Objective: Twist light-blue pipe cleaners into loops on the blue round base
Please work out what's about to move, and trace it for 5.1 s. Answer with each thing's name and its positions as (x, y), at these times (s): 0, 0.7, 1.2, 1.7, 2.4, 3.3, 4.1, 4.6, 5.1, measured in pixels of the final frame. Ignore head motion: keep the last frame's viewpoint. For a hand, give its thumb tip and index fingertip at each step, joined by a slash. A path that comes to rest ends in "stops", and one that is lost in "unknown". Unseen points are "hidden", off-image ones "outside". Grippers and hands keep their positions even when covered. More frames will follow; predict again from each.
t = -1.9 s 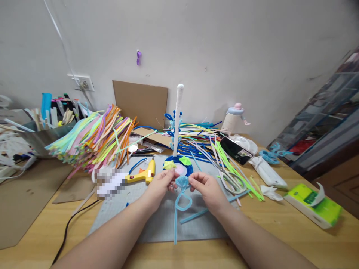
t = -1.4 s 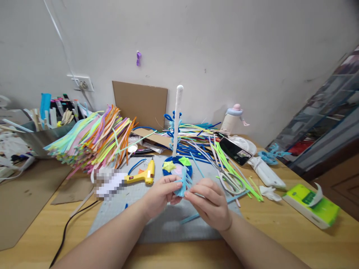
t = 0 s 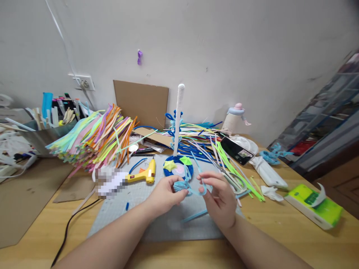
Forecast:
light-blue looped pipe cleaner piece: (188, 188) (185, 187) (185, 185) (185, 185) (184, 188) (189, 191) (183, 183) (179, 179) (177, 177)
left hand: (190, 191)/(186, 191) (189, 191)/(186, 189) (186, 188)/(184, 188) (186, 189)/(182, 193) (186, 195)/(180, 198) (186, 192)/(184, 178) (183, 180)/(182, 181) (182, 180)/(181, 183) (177, 172)/(174, 174)
right hand: (204, 189)/(202, 184) (198, 197)/(192, 193) (196, 195)/(189, 193) (195, 195)/(186, 193) (190, 185)/(184, 185) (186, 181)/(187, 183) (193, 173)/(189, 173) (187, 188)/(182, 190) (189, 202)/(180, 206)

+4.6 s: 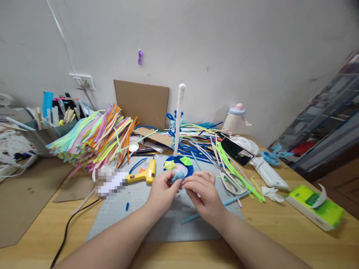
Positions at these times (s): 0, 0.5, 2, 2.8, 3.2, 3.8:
light-blue looped pipe cleaner piece: (179, 179) (178, 177) (176, 177) (184, 192) (184, 194) (184, 188)
left hand: (183, 180)/(181, 183) (178, 172)/(175, 174) (172, 171)/(171, 168) (185, 183)/(182, 180) (186, 185)/(184, 183) (183, 178)/(182, 178)
right hand: (188, 188)/(183, 190) (190, 203)/(181, 206) (188, 201)/(184, 207) (186, 188)/(185, 188) (183, 189)/(186, 190) (192, 178)/(189, 178)

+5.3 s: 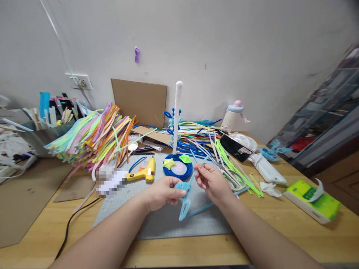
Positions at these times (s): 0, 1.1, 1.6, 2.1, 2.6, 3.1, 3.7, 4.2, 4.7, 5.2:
light-blue looped pipe cleaner piece: (185, 193) (177, 189) (185, 193) (185, 190) (185, 194) (179, 182) stops
left hand: (188, 195)/(182, 195) (181, 183)/(180, 185) (185, 190)/(183, 187) (186, 184)/(180, 183) (188, 188)/(179, 181) (179, 174)/(177, 171) (178, 175)/(180, 176) (181, 178)/(181, 179) (181, 178)/(181, 180) (179, 175)/(178, 177)
right hand: (198, 165)/(195, 169) (191, 178)/(184, 178) (187, 184)/(184, 185) (185, 181)/(185, 181) (182, 181)/(185, 184) (184, 184)/(187, 192) (185, 176)/(187, 176) (183, 183)/(184, 181) stops

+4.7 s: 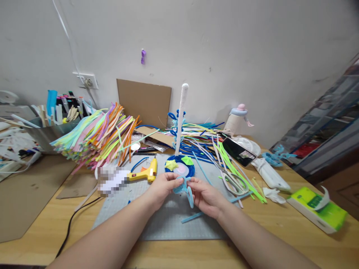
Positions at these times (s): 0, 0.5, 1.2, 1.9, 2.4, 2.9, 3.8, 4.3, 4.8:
light-blue looped pipe cleaner piece: (185, 188) (185, 185) (181, 184) (181, 185) (186, 194) (179, 182) (178, 180) (181, 182) (184, 186)
left hand: (185, 180)/(184, 182) (183, 177)/(181, 179) (186, 181)/(182, 183) (184, 177)/(180, 179) (189, 186)/(190, 186) (184, 178)/(187, 181) (184, 177)/(184, 177) (185, 179)/(185, 175) (188, 181)/(185, 186)
right hand: (187, 183)/(188, 182) (185, 185)/(186, 185) (184, 190)/(183, 189) (190, 193)/(185, 194) (196, 173)/(198, 174) (196, 178)/(198, 179) (193, 179)/(196, 180) (185, 186)/(186, 180) (187, 187)/(184, 191)

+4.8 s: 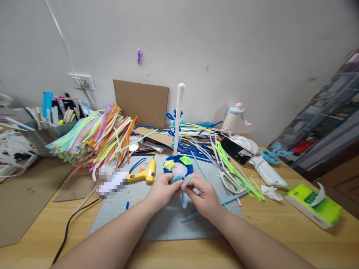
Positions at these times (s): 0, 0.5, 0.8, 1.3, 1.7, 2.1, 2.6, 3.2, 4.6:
light-blue looped pipe cleaner piece: (182, 186) (182, 189) (182, 193) (183, 196) (180, 194) (179, 195) (178, 196) (183, 194) (182, 202)
left hand: (186, 181)/(183, 186) (186, 184)/(184, 190) (187, 189)/(183, 195) (188, 192)/(187, 195) (186, 187)/(183, 187) (186, 187)/(184, 187) (183, 186)/(183, 185) (186, 188)/(186, 188) (187, 198)/(184, 197)
right hand: (185, 187)/(182, 191) (185, 183)/(190, 186) (185, 183)/(188, 184) (186, 181)/(189, 183) (185, 180)/(189, 183) (185, 181)/(189, 184) (189, 183)/(183, 182) (189, 184)/(186, 185) (189, 187)/(183, 188)

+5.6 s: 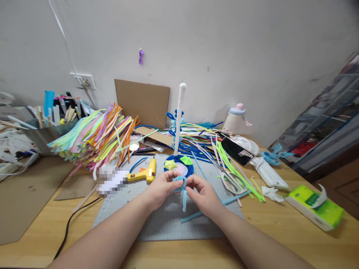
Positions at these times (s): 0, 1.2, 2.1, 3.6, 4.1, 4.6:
light-blue looped pipe cleaner piece: (183, 188) (182, 190) (184, 182) (189, 189) (196, 185) (191, 191)
left hand: (184, 183)/(182, 178) (185, 184)/(182, 186) (179, 172)/(178, 173) (184, 180)/(185, 173) (175, 168)/(182, 178) (189, 190)/(190, 187)
right hand: (185, 187)/(185, 189) (180, 189)/(186, 193) (184, 180)/(184, 182) (187, 185)/(185, 187) (196, 190)/(192, 191) (193, 199)/(188, 197)

